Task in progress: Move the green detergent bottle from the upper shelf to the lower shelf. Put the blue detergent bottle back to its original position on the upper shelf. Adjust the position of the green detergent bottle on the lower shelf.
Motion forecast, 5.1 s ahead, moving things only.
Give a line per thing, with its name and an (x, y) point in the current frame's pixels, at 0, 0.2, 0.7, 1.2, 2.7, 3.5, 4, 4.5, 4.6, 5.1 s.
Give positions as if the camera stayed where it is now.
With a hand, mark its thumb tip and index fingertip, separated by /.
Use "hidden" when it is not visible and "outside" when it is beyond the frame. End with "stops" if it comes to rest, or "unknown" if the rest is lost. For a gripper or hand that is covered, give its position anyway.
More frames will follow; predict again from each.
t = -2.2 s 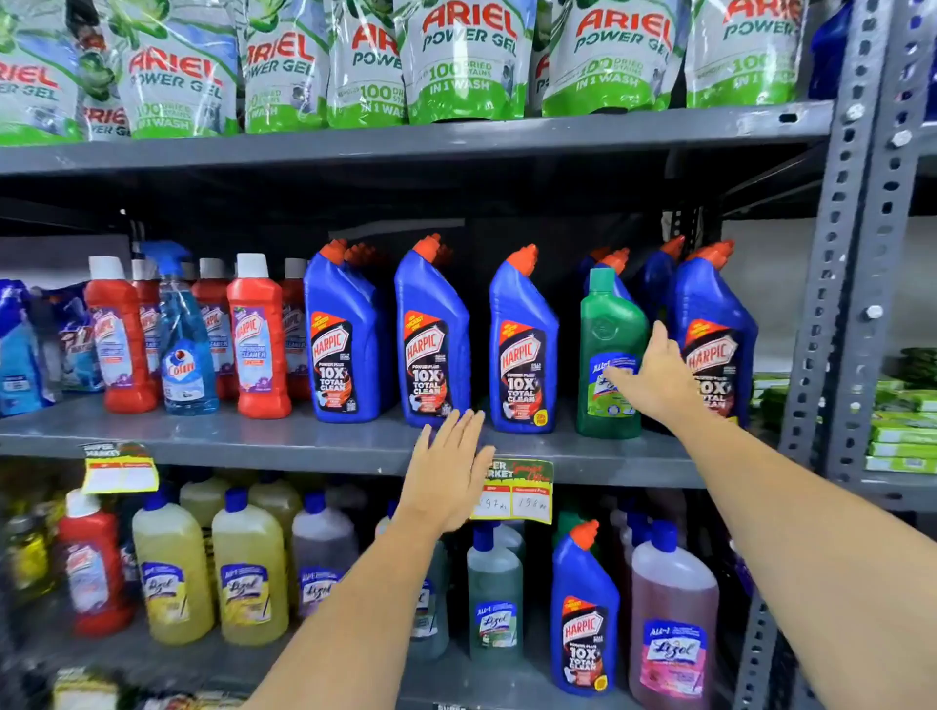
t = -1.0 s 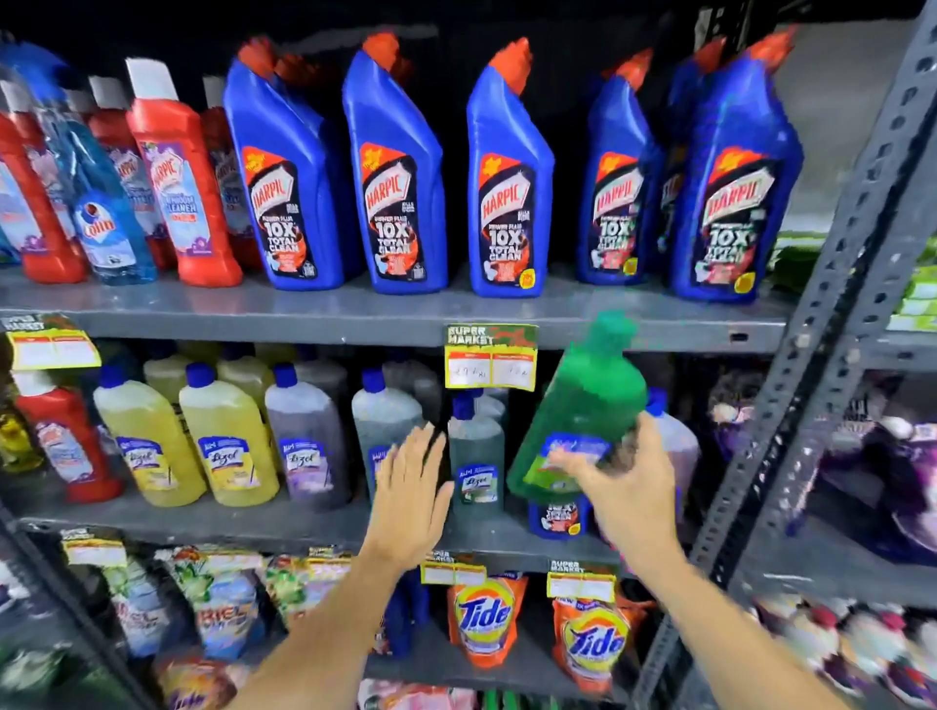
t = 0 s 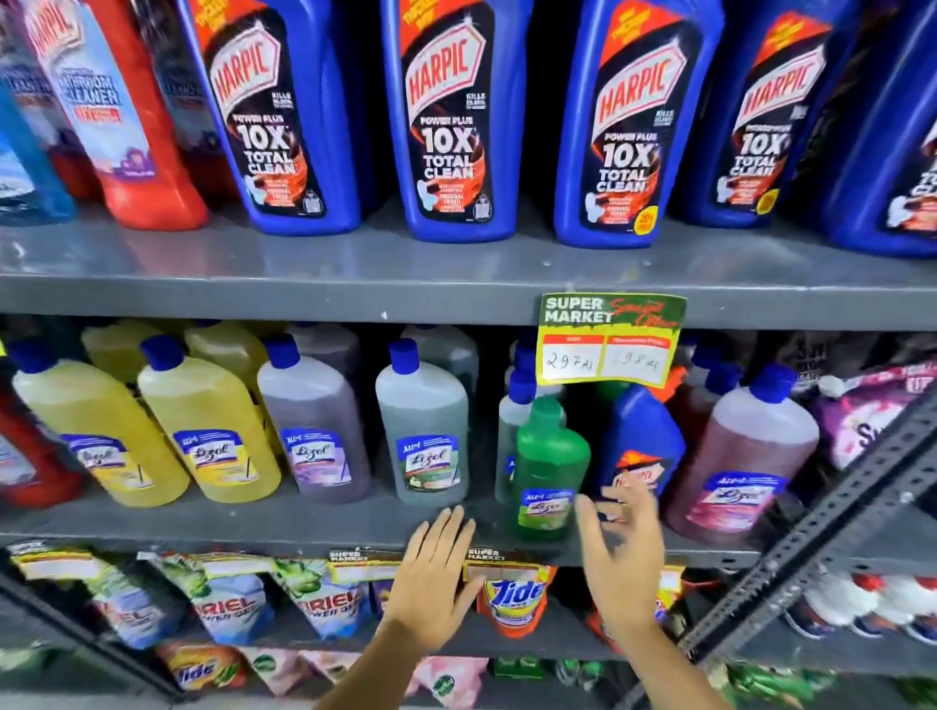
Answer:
blue Harpic detergent bottle: (640, 448) (640, 448) (641, 450) outside (809, 76) (810, 77) (808, 97) stops
left hand: (482, 572)/(469, 525) (483, 572)/(470, 522) (473, 577)/(459, 518) (594, 402)/(626, 346) (621, 306)/(583, 256) (625, 312)/(583, 257) (584, 309)/(566, 242) (484, 573)/(468, 527) (481, 585)/(463, 538) (479, 579)/(465, 521)
right hand: (577, 501)/(614, 470) (622, 477)/(696, 460) (592, 477)/(689, 441) (817, 444)/outside (699, 216)/(849, 126) (704, 214)/(889, 115) (825, 249)/(897, 194) (535, 481)/(593, 424) (517, 492)/(586, 430) (528, 497)/(594, 447)

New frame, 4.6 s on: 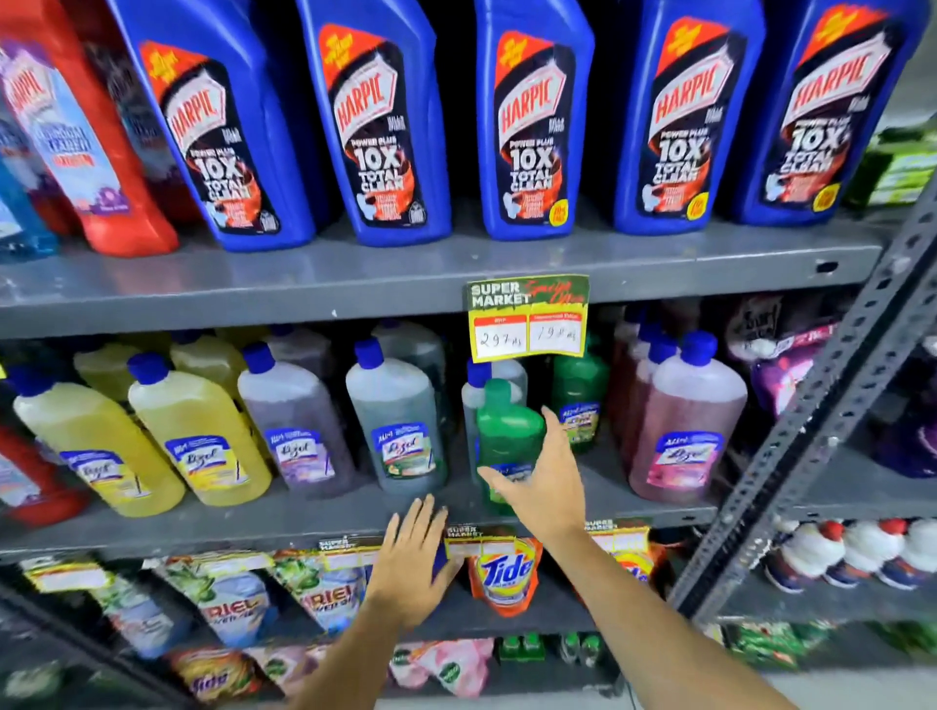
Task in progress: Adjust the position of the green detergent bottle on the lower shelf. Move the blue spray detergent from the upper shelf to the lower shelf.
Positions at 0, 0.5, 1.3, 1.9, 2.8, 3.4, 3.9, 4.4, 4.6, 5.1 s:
green Lizol detergent bottle: (509, 447) (525, 445) (584, 433) (580, 423) (575, 422) (575, 422) hidden hidden hidden hidden
blue Colin spray bottle: (9, 205) (9, 205) (9, 205) (9, 205) (9, 205) (9, 205) (9, 205) (9, 205) (9, 205) outside
left hand: (460, 559)/(443, 520) (458, 554)/(443, 504) (454, 551)/(443, 504) (452, 552)/(441, 507) (432, 512)/(422, 473) (23, 372)/(2, 317) outside outside outside outside
right hand: (481, 468)/(542, 407) (493, 473)/(552, 423) (542, 481)/(609, 439) (544, 471)/(606, 429) (529, 503)/(561, 461) (145, 288)/(135, 179) outside outside outside outside

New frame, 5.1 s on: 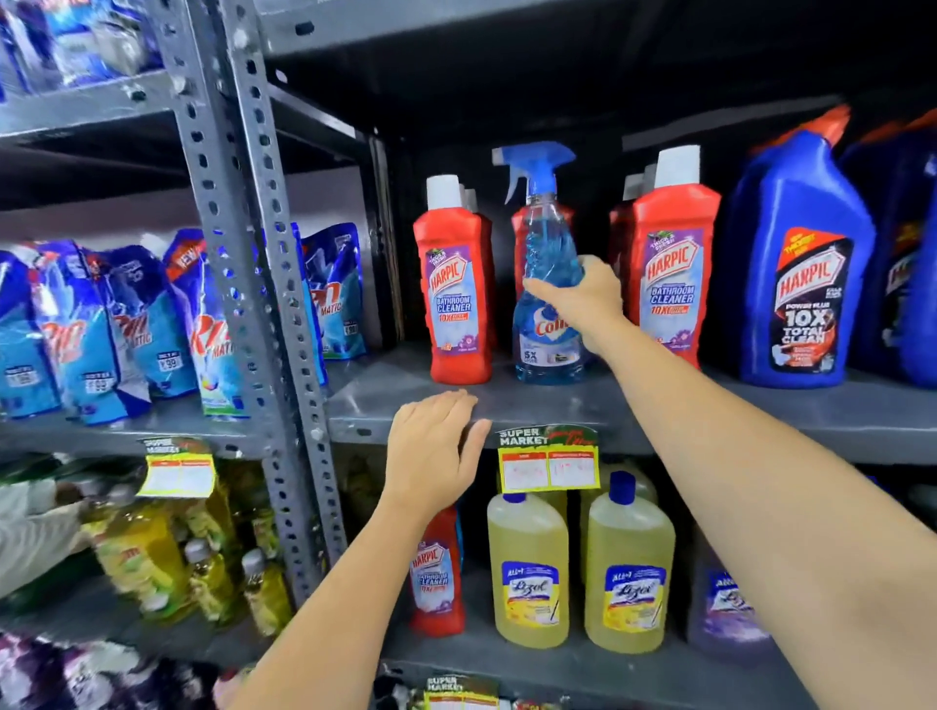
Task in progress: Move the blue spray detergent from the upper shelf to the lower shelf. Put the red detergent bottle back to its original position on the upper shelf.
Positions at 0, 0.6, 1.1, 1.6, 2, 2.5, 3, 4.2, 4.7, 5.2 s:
blue Colin spray bottle: (546, 274) (554, 243) (501, 522) (515, 580) (525, 584) (526, 580) (516, 591) stops
red Harpic bathroom cleaner bottle: (435, 568) (435, 568) (435, 568) (435, 568) (435, 568) (435, 568) (435, 568) (428, 468) (580, 260) (579, 284)
left hand: (480, 420)/(471, 407) (472, 425)/(471, 406) (452, 622)/(454, 581) (465, 706)/(462, 649) (464, 708)/(461, 651) (464, 708)/(460, 651) (464, 707)/(459, 650) (452, 675)/(451, 625) (463, 444)/(460, 400) (475, 453)/(465, 409)
right hand: (523, 283)/(555, 272) (529, 257)/(569, 243) (482, 569)/(508, 515) (498, 609)/(524, 573) (505, 628)/(547, 574) (513, 652)/(548, 598) (511, 594)/(524, 577) (401, 509)/(423, 477) (560, 269)/(571, 252) (561, 363)/(582, 322)

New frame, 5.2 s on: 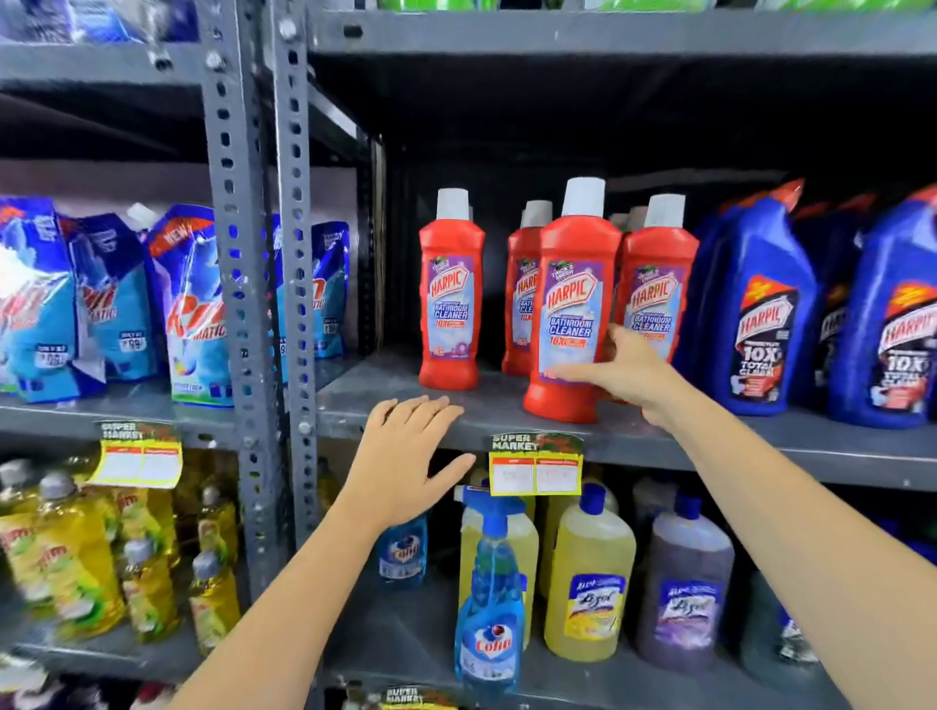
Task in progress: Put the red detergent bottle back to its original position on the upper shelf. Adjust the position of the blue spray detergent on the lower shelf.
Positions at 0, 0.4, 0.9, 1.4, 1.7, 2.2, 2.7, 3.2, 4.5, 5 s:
blue Colin spray bottle: (490, 600) (490, 600) (490, 600) (490, 600) (490, 600) (490, 600) (491, 591) (430, 574) (393, 550) (392, 551)
red Harpic bathroom cleaner bottle: (571, 305) (556, 300) (544, 297) (545, 297) (544, 295) (548, 303) stops
left hand: (468, 455)/(458, 412) (469, 450)/(457, 413) (468, 450)/(457, 412) (466, 448)/(458, 412) (462, 445)/(454, 410) (425, 556)/(420, 499) outside/(401, 671) outside/(400, 661) stops
right hand: (553, 375)/(572, 339) (543, 389)/(559, 346) (530, 386)/(547, 345) (534, 385)/(545, 344) (531, 384)/(549, 342) (606, 485)/(604, 485) (494, 626)/(509, 596) (433, 607)/(452, 585) (389, 594)/(408, 545) (390, 596)/(410, 543)

